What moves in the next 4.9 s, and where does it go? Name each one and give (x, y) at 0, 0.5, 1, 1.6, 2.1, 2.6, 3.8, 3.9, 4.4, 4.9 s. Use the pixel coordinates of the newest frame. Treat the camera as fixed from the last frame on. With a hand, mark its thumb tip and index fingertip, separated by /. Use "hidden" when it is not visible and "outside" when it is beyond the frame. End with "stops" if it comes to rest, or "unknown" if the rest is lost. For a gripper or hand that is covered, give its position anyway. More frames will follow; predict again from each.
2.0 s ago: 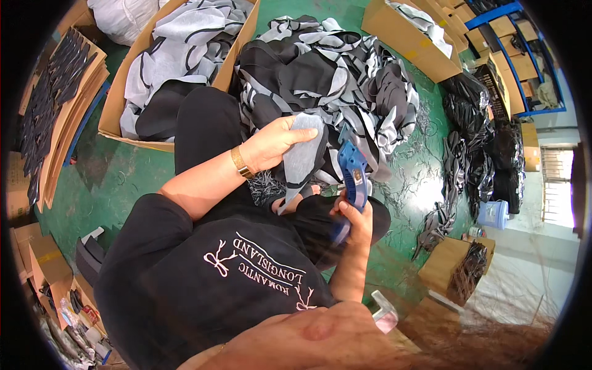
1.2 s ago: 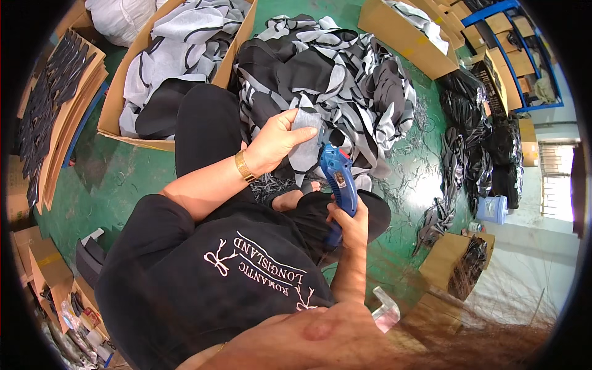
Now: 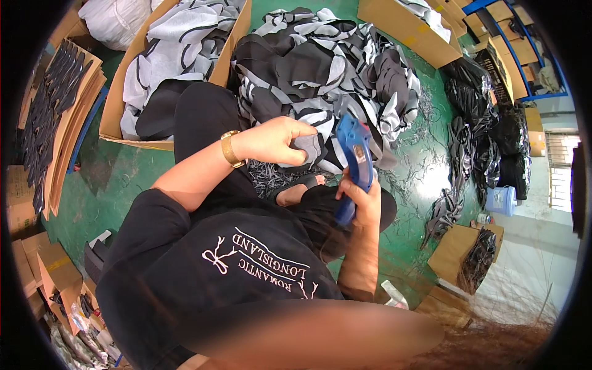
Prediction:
blue electric scissors: (357, 162) (338, 139) (352, 164) (343, 181) (350, 181) (356, 142) (339, 197) (339, 196) (355, 169) (343, 146)
grey and black fabric piece: (306, 143) (307, 137) (294, 121) (296, 120) (298, 123) (312, 144) (308, 145) (310, 139) (315, 147) (301, 154)
left hand: (302, 158)/(305, 152) (306, 122)/(316, 129) (309, 118)/(312, 111) (313, 124)/(317, 112) (306, 134)/(320, 128) (313, 162)/(327, 149) (317, 140)/(325, 130) (317, 140)/(325, 130) (320, 155)/(329, 141) (310, 135)/(316, 136)
right hand: (342, 182)/(344, 172) (324, 170)/(331, 151) (339, 184)/(343, 171) (332, 203)/(334, 192) (341, 206)/(343, 192) (337, 163)/(347, 155) (335, 222)/(328, 210) (334, 221)/(325, 209) (346, 193)/(340, 181) (332, 171)/(336, 161)

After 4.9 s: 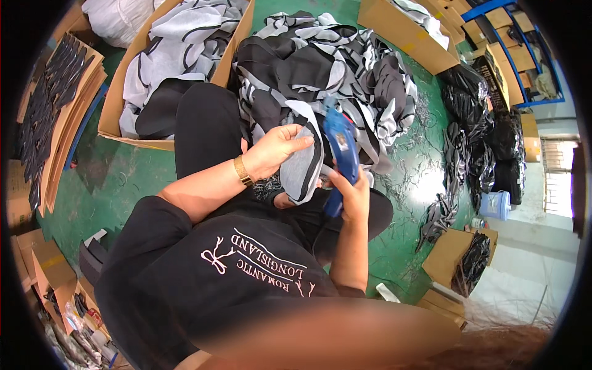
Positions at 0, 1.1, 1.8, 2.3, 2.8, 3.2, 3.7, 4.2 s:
blue electric scissors: (343, 150) (338, 188) (353, 178) (335, 189) (350, 169) (334, 177) (328, 181) (341, 177)
grey and black fabric piece: (302, 157) (297, 160) (293, 157) (288, 156) (290, 156) (281, 144) (284, 144) (287, 149)
left hand: (312, 138)/(317, 140) (305, 144)/(310, 136) (297, 149)/(307, 145) (300, 142)/(304, 143) (295, 144)/(300, 143) (287, 123)/(290, 124) (292, 129)/(295, 130) (294, 123)/(299, 126)
right hand: (333, 175)/(337, 165) (332, 212)/(333, 200) (341, 203)/(340, 191) (330, 212)/(330, 200) (340, 193)/(338, 182) (330, 200)/(328, 189) (324, 203)/(325, 192) (332, 202)/(332, 189)

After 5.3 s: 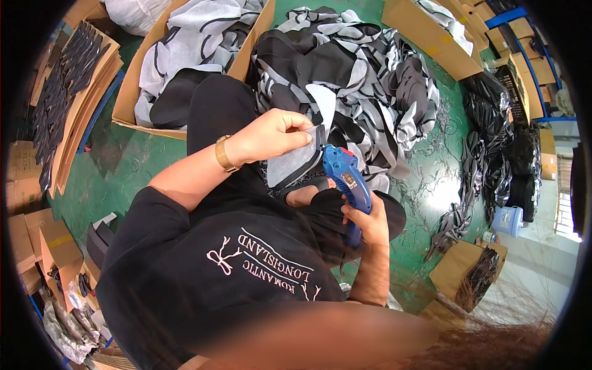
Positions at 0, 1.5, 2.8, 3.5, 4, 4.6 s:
blue electric scissors: (349, 185) (381, 167) (392, 164) (336, 181) (327, 187) (353, 200)
grey and black fabric piece: (298, 154) (280, 89) (202, 53) stops
grey and black fabric piece: hidden hidden (325, 133) (309, 157) (294, 162) (301, 120)
left hand: (310, 140)/(312, 143) (240, 52)/(244, 49) (314, 117)/(310, 114) (314, 184)/(324, 170) (304, 187)/(316, 171) (317, 138)/(322, 127)
right hand: (345, 211)/(346, 196) (370, 189)/(367, 176) (384, 176)/(379, 168) (313, 196)/(332, 178) (302, 204)/(321, 185) (339, 221)/(346, 209)

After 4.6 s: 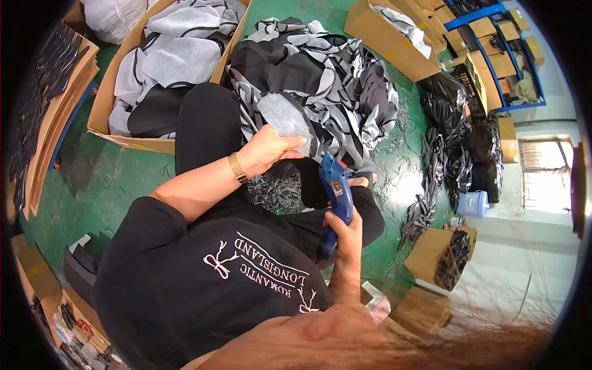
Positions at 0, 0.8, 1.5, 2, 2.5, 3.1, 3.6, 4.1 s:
blue electric scissors: (338, 194) (329, 190) (331, 189) (333, 165) (331, 192) (331, 191) (334, 186) (340, 143)
grey and black fabric piece: (289, 125) (290, 121) (292, 127) (309, 144) (297, 132) (302, 132) (301, 141) (308, 155)
left hand: (305, 140)/(307, 131) (307, 135)/(308, 136) (301, 152)/(306, 144) (315, 153)/(320, 152) (303, 120)/(310, 121) (310, 135)/(314, 127) (305, 149)/(308, 143) (314, 163)/(320, 152)
right hand: (328, 215)/(331, 204) (323, 211)/(325, 200) (325, 210)/(326, 200) (313, 176)/(323, 170) (325, 212)/(325, 201) (325, 213)/(326, 201) (328, 208)/(328, 197) (322, 163)/(333, 158)

